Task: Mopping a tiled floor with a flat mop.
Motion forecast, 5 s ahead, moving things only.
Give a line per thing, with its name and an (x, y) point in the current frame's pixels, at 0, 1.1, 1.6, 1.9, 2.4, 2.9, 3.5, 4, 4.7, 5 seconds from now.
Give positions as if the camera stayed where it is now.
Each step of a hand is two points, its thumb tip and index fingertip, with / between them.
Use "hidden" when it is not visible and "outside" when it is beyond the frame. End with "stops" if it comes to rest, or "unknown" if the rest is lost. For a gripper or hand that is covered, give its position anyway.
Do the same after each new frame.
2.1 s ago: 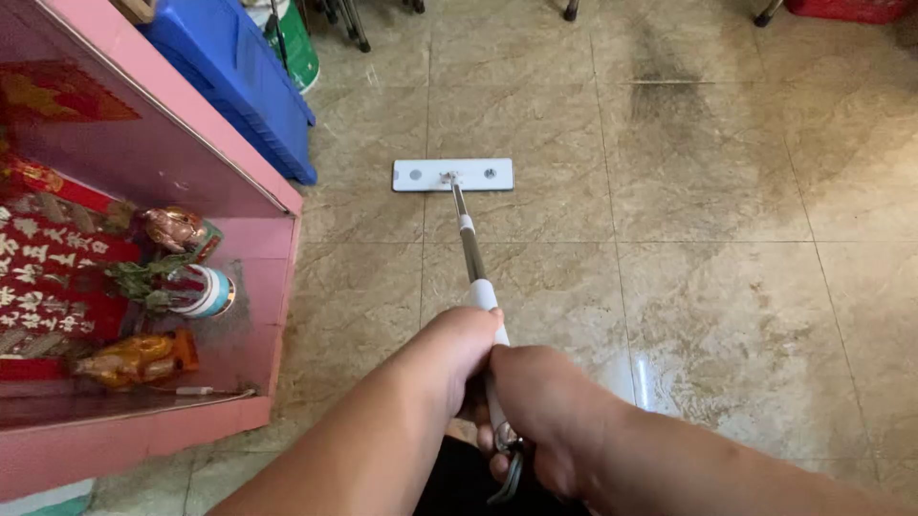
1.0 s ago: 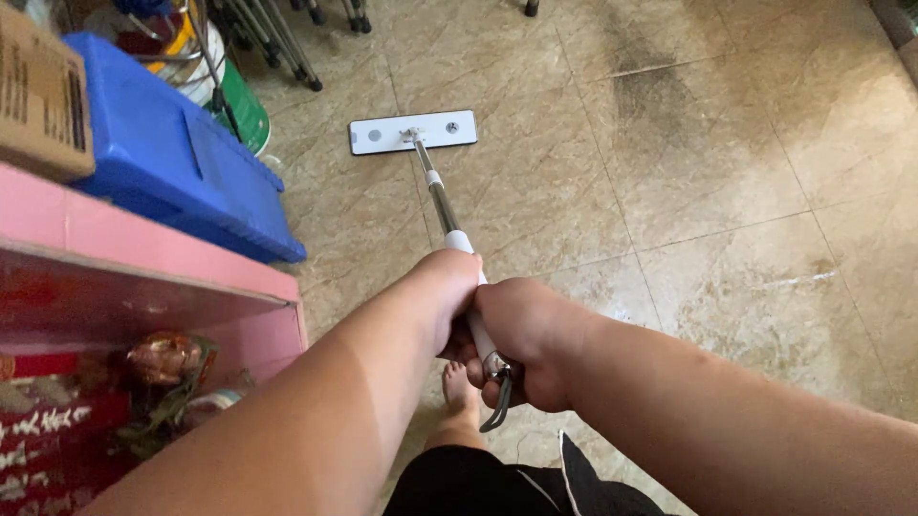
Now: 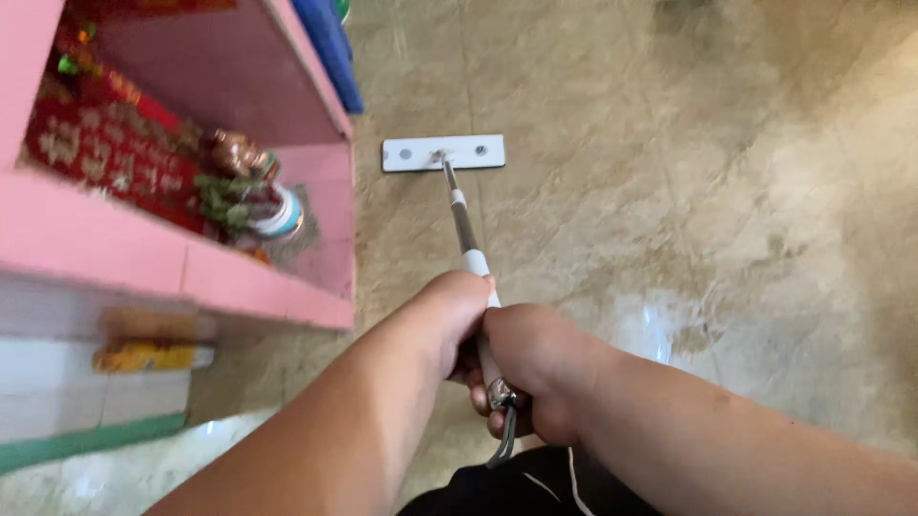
white flat mop with metal pole: (465, 226) (422, 252) (432, 191) (437, 163) (426, 86) (398, 65) (426, 120) (444, 226) (478, 311) (485, 343)
left hand: (494, 277)/(512, 322) (454, 294)/(466, 337) (462, 244)/(476, 292) (467, 223)/(485, 275) (463, 147)/(470, 190) (441, 131)/(445, 174) (465, 185)/(466, 232) (485, 282)/(488, 341) (504, 349)/(513, 395) (508, 390)/(513, 423)
right hand: (476, 322)/(457, 352) (444, 345)/(419, 379) (448, 269)/(424, 312) (449, 253)/(428, 280) (441, 155)/(422, 169) (414, 131)/(396, 143) (438, 202)/(412, 221) (464, 326)/(438, 354) (493, 419)/(472, 462) (525, 461)/outside

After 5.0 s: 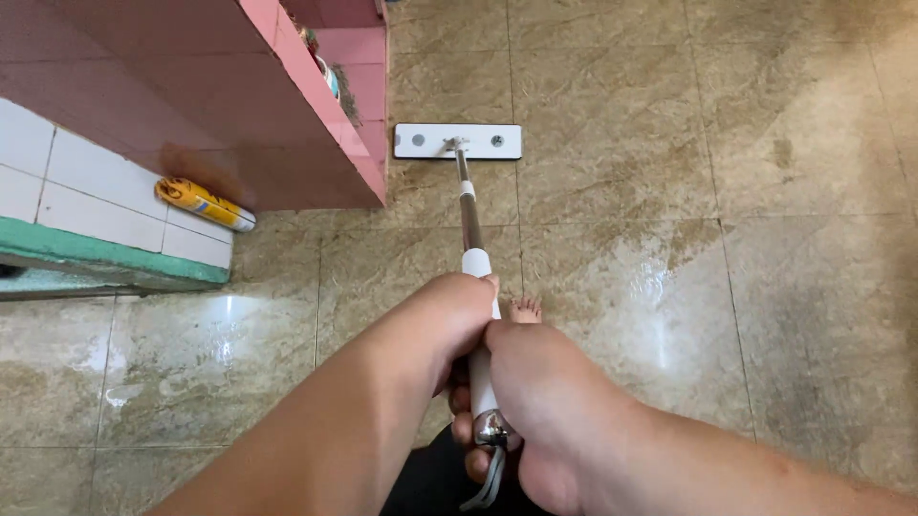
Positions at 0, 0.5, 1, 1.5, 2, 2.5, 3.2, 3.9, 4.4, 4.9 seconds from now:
white flat mop with metal pole: (470, 222) (473, 244) (420, 198) (345, 143) (357, 201) (366, 321) (358, 441) (382, 356) (437, 318) (518, 384)
left hand: (494, 275)/(500, 312) (503, 307)/(511, 349) (449, 252)/(457, 309) (387, 205)/(386, 260) (398, 268)/(393, 329) (398, 390)/(399, 435) (405, 493)/outside (424, 420)/(413, 473) (470, 353)/(473, 379) (535, 445)/(531, 474)
right hand: (498, 317)/(456, 370) (491, 362)/(454, 414) (417, 298)/(381, 334) (329, 226)/(294, 255) (348, 297)/(311, 334) (366, 452)/(320, 496) outside (360, 495)/outside (438, 431)/(410, 454) outside

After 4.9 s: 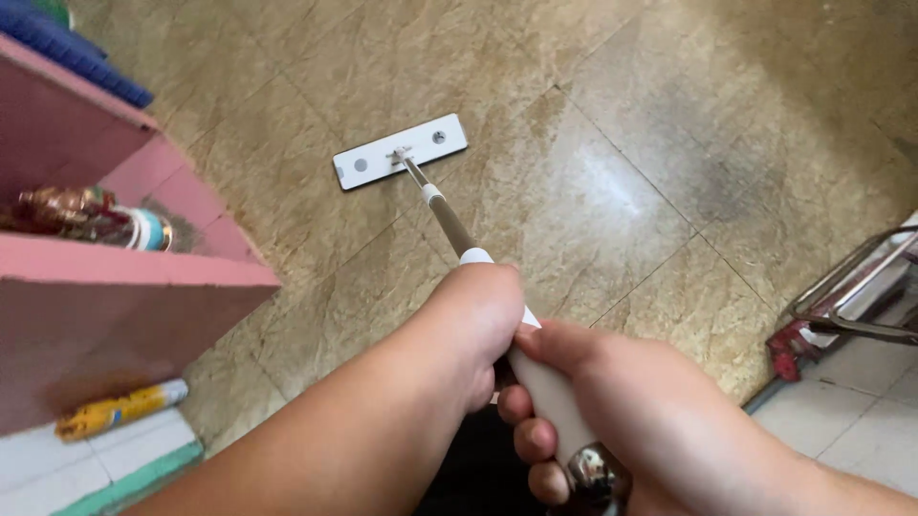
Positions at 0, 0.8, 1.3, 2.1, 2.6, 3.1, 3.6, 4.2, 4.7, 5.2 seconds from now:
white flat mop with metal pole: (450, 225) (458, 27) outside outside outside outside outside outside outside outside
left hand: (508, 267)/(530, 297) (510, 115)/(508, 141) (569, 46)/(560, 69) outside outside outside outside outside outside outside/(660, 22)
right hand: (521, 333)/(514, 384) (493, 105)/(468, 122) (559, 11)/(536, 21) outside outside outside outside outside outside outside

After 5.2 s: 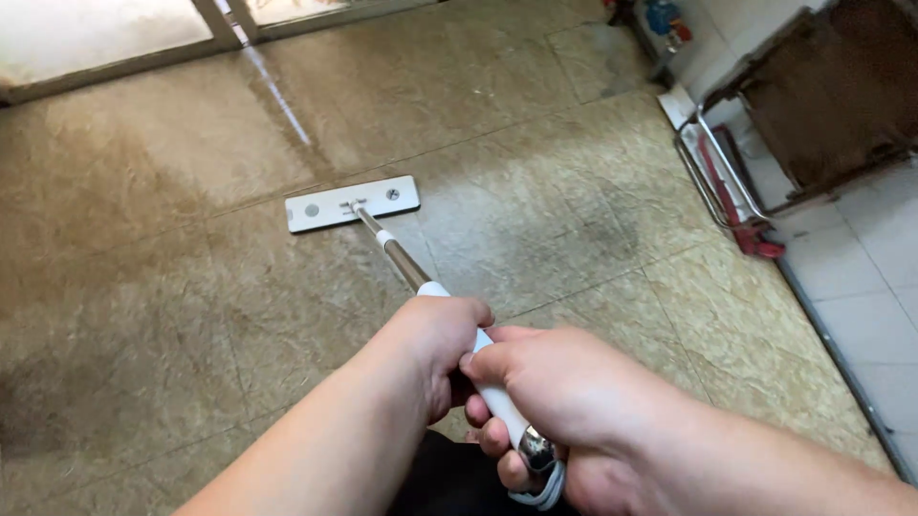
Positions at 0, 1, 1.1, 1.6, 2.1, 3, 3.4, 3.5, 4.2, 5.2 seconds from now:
white flat mop with metal pole: (406, 264) (360, 152) (349, 116) (329, 39) (333, 46) (418, 120) (496, 191) (496, 193) (435, 89) outside
left hand: (488, 313)/(501, 335) (429, 203)/(445, 220) (421, 170)/(432, 184) (404, 95)/(415, 110) (401, 105)/(412, 119) (491, 186)/(496, 206) (562, 259)/(569, 277) (563, 261)/(570, 281) (499, 163)/(500, 178) (449, 15)/(451, 34)
right hand: (469, 365)/(459, 369) (402, 222)/(395, 225) (390, 176)/(383, 181) (363, 72)/(357, 81) (364, 76)/(359, 84) (465, 190)/(457, 195) (558, 275)/(546, 277) (558, 278)/(545, 281) (481, 161)/(471, 168) outside/(414, 2)

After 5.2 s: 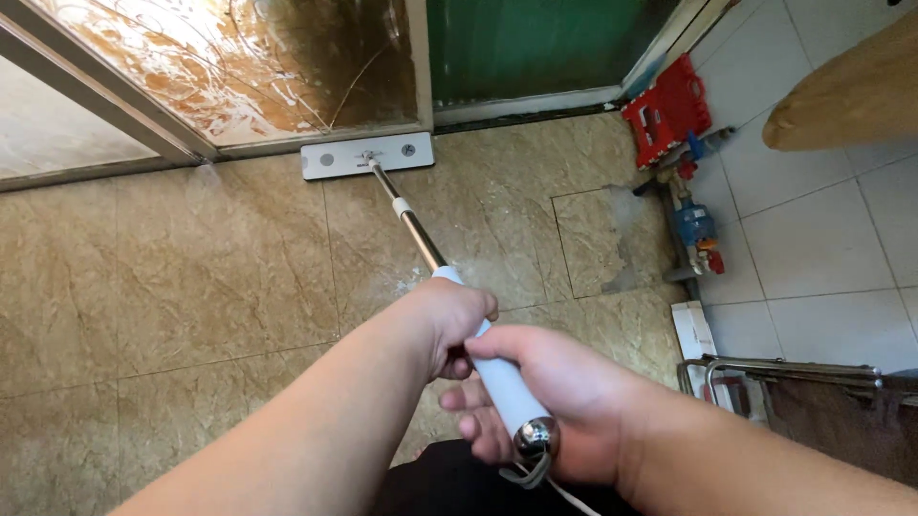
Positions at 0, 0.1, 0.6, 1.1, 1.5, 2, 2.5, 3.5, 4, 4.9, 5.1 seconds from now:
white flat mop with metal pole: (422, 241) (424, 243) (468, 300) (487, 382) outside outside (617, 487) (582, 231) (600, 245) (717, 473) outside
left hand: (494, 306)/(491, 325) (497, 303)/(500, 323) (531, 359)/(530, 376) (545, 453)/(543, 468) outside outside outside (615, 295)/(620, 323) (633, 309)/(633, 338) outside outside
right hand: (473, 341)/(459, 372) (489, 332)/(470, 366) (526, 403)/(517, 429) outside outside outside outside (623, 316)/(612, 325) (647, 336)/(632, 349) outside outside

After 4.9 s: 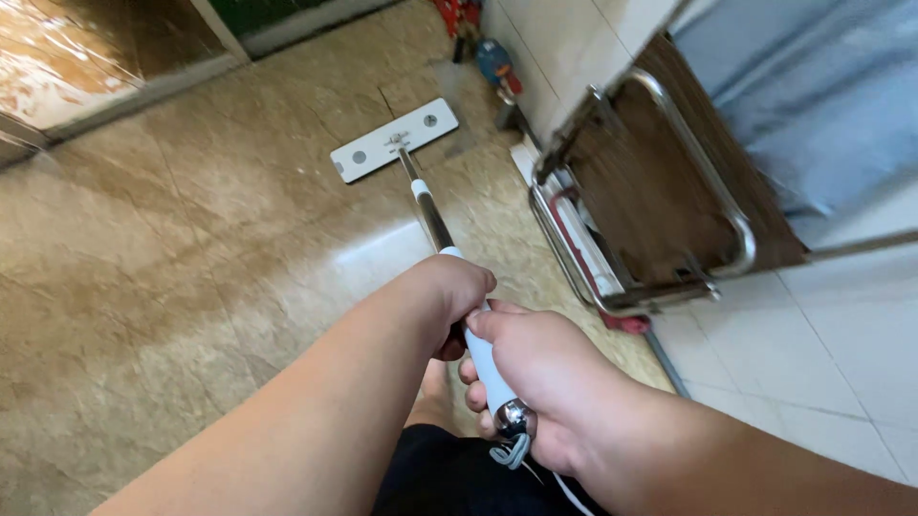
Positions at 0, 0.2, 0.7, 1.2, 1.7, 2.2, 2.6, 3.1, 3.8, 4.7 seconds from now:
white flat mop with metal pole: (433, 222) (459, 240) (512, 266) (431, 158) (369, 56) (387, 9) (411, 40) (406, 118) (513, 275) (623, 458)
left hand: (492, 279)/(494, 309) (518, 297)/(517, 325) (564, 323)/(566, 350) (492, 222)/(490, 241) (449, 130)/(446, 146) (462, 88)/(463, 98) (477, 118)/(478, 128) (472, 190)/(474, 205) (564, 331)/(567, 353) (663, 494)/outside
right hand: (475, 312)/(459, 329) (512, 342)/(494, 347) (569, 371)/(558, 384) (468, 237)/(465, 238) (411, 125)/(398, 133) (430, 49)/(421, 62) (450, 88)/(438, 104) (454, 191)/(435, 200) (572, 382)/(553, 384) outside

